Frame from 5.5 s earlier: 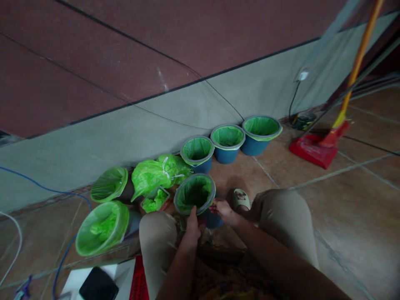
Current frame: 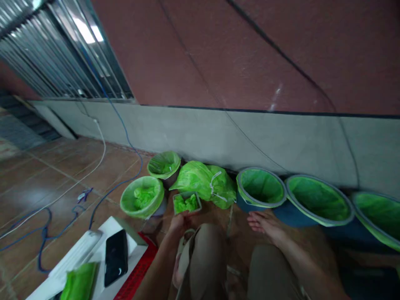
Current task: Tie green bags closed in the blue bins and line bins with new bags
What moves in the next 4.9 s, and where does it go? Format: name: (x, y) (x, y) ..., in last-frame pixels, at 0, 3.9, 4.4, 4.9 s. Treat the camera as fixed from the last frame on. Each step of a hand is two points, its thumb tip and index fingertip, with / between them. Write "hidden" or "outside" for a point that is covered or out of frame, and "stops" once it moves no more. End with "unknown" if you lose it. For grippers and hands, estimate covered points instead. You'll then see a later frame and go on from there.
dark brown bin: (166, 173) (233, 239) stops
green drawstring bag: (164, 164) (235, 227) stops
left hand: (188, 212)/(188, 212) (214, 202)/(212, 202) (212, 197)/(215, 196) (220, 195)/(216, 194)

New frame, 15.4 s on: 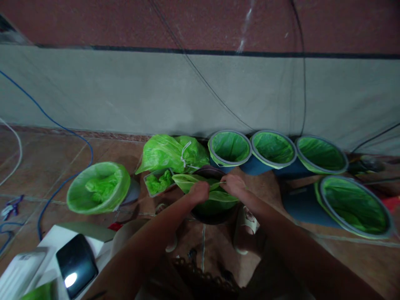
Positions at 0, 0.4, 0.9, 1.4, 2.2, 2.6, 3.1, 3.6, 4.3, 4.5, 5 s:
right hand: (223, 184)/(221, 185) (226, 178)/(223, 178) (226, 182)/(222, 179) (226, 182)/(222, 182) (223, 185)/(217, 185) (215, 190)/(210, 178) (222, 164)/(222, 168) (210, 196)/(213, 194) (227, 164)/(226, 166) (235, 157)/(235, 159) (221, 165)/(224, 175)

